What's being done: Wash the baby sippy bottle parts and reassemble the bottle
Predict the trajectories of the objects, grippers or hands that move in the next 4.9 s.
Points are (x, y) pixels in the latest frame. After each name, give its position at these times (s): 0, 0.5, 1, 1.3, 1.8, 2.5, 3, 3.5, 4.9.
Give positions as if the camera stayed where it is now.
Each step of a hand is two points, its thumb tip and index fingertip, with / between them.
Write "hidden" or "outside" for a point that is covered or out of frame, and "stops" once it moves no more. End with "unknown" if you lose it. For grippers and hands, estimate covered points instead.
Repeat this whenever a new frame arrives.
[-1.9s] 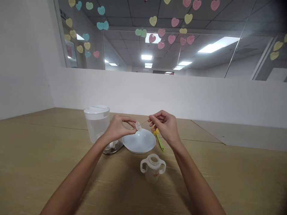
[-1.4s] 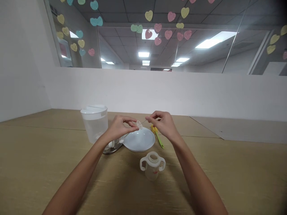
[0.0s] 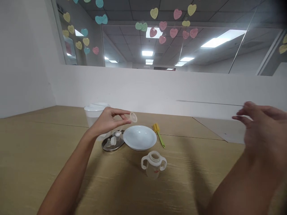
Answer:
clear sippy straw with round valve disc: (132, 118) (131, 121) (134, 122) (137, 125) (144, 127) (137, 121) (139, 118) (139, 121) (138, 123)
thin wire straw brush: (211, 103) (167, 112) (160, 115) (157, 119) (162, 122) (150, 115) (152, 110) (151, 113) (149, 117)
left hand: (130, 122)/(132, 114) (132, 122)/(134, 116) (135, 123)/(138, 118) (137, 127)/(141, 122) (145, 128)/(147, 121) (138, 123)/(139, 121) (139, 120)/(140, 121) (140, 122)/(141, 121) (139, 125)/(140, 127)
right hand: (236, 105)/(244, 110) (196, 105)/(201, 112) (181, 109)/(185, 115) (164, 109)/(168, 115) (179, 103)/(179, 108) (161, 108)/(164, 105) (163, 104)/(166, 103) (153, 110)/(153, 110) (157, 108)/(156, 112)

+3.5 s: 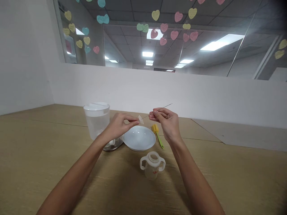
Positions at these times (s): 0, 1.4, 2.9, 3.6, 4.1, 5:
left hand: (140, 122)/(141, 122) (139, 126)/(140, 128) (139, 121)/(141, 121) (137, 121)/(137, 117) (138, 120)/(137, 122) (138, 122)/(139, 119)

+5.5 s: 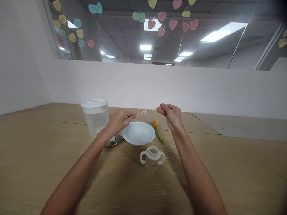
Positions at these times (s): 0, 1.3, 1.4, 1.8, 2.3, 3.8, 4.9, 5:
clear sippy straw with round valve disc: (140, 113) (119, 107) (119, 106) (121, 109) (126, 110) (157, 136) stops
thin wire straw brush: (152, 109) (144, 127) (143, 128) (141, 130) stops
left hand: (135, 117)/(137, 115) (115, 108)/(117, 107) (116, 108)/(117, 107) (118, 110)/(120, 110) (123, 111)/(124, 111) (129, 125)/(130, 125) (118, 125)/(116, 122) (118, 126)/(116, 122)
right hand: (161, 104)/(161, 106) (154, 119)/(154, 120) (153, 121)/(152, 123) (153, 124)/(154, 129) (157, 114)/(156, 117) (162, 134)/(160, 133) (162, 136)/(161, 134) (162, 136)/(161, 135)

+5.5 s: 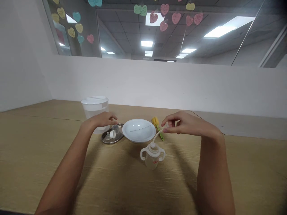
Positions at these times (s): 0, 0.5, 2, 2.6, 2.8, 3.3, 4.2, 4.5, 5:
clear sippy straw with round valve disc: (159, 133) (153, 147) (156, 147) stops
white screw collar ring: (113, 134) (113, 134) (113, 134) (113, 135) (112, 135) (116, 128) (150, 115) (147, 111) (144, 115)
clear silicone nipple: (108, 137) (108, 137) (108, 137) (107, 138) (107, 138) (111, 133) (136, 108) (138, 111) (139, 109)
left hand: (119, 123)/(117, 120) (120, 127)/(117, 122) (108, 137)/(113, 131) (108, 138)/(112, 132) (108, 138)/(112, 132) (113, 133)/(116, 126) (136, 110)/(134, 99) (139, 112)/(140, 103) (138, 106)/(137, 102)
right hand: (164, 132)/(163, 131) (151, 144)/(158, 138) (151, 120)/(156, 124) (151, 121)/(156, 125) (151, 121)/(156, 125) (151, 119)/(155, 123) (145, 120)/(146, 112) (145, 119)/(144, 107) (144, 121)/(141, 107)

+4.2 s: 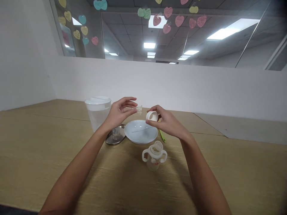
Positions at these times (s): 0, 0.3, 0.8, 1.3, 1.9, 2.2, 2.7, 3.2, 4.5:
clear sippy straw with round valve disc: (157, 148) (157, 148) (157, 148) (157, 148) (157, 148) (157, 148) (157, 148) (157, 148) (159, 130)
white screw collar ring: (152, 116) (150, 113) (147, 117) (144, 115) (147, 112) (141, 110) (143, 110) (140, 114) (120, 106)
clear silicone nipple: (139, 110) (141, 113) (142, 111) (143, 110) (149, 105) (150, 107) (144, 113) (140, 115) (121, 107)
left hand: (138, 111)/(137, 101) (141, 113)/(142, 105) (140, 108)/(140, 104) (143, 109)/(142, 105) (147, 117)/(149, 104) (141, 108)/(140, 104) (143, 109)/(143, 105) (142, 112)/(141, 109) (121, 105)/(121, 102)
right hand: (147, 121)/(149, 113) (147, 121)/(146, 109) (147, 123)/(144, 109) (142, 119)/(140, 106) (151, 106)/(146, 107) (152, 109)/(149, 111) (147, 115)/(145, 113) (148, 120)/(153, 121) (164, 124)/(165, 124)

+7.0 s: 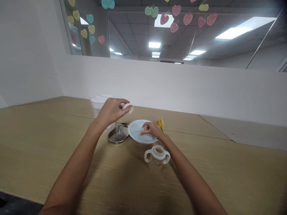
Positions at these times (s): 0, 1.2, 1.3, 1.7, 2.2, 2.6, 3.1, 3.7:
clear sippy straw with round valve disc: (144, 130) (164, 133) (164, 133) (163, 138) (160, 142) (159, 144) (158, 146) (158, 148)
white screw collar ring: (128, 109) (127, 109) (127, 109) (126, 109) (128, 109) (131, 113) (133, 115) (146, 116)
clear silicone nipple: (129, 109) (128, 109) (128, 109) (128, 109) (129, 110) (132, 113) (134, 116) (146, 117)
left hand: (130, 107)/(130, 104) (129, 107)/(128, 105) (129, 108)/(129, 105) (129, 107)/(129, 106) (131, 108)/(131, 107) (133, 111)/(135, 110) (135, 113)/(136, 113) (147, 115)/(147, 112)
right hand: (140, 134)/(143, 129) (161, 118)/(159, 121) (159, 119)/(158, 121) (157, 130)/(157, 128) (161, 148)/(155, 141) (161, 150)/(156, 142) (159, 152)/(156, 143) (148, 115)/(147, 115)

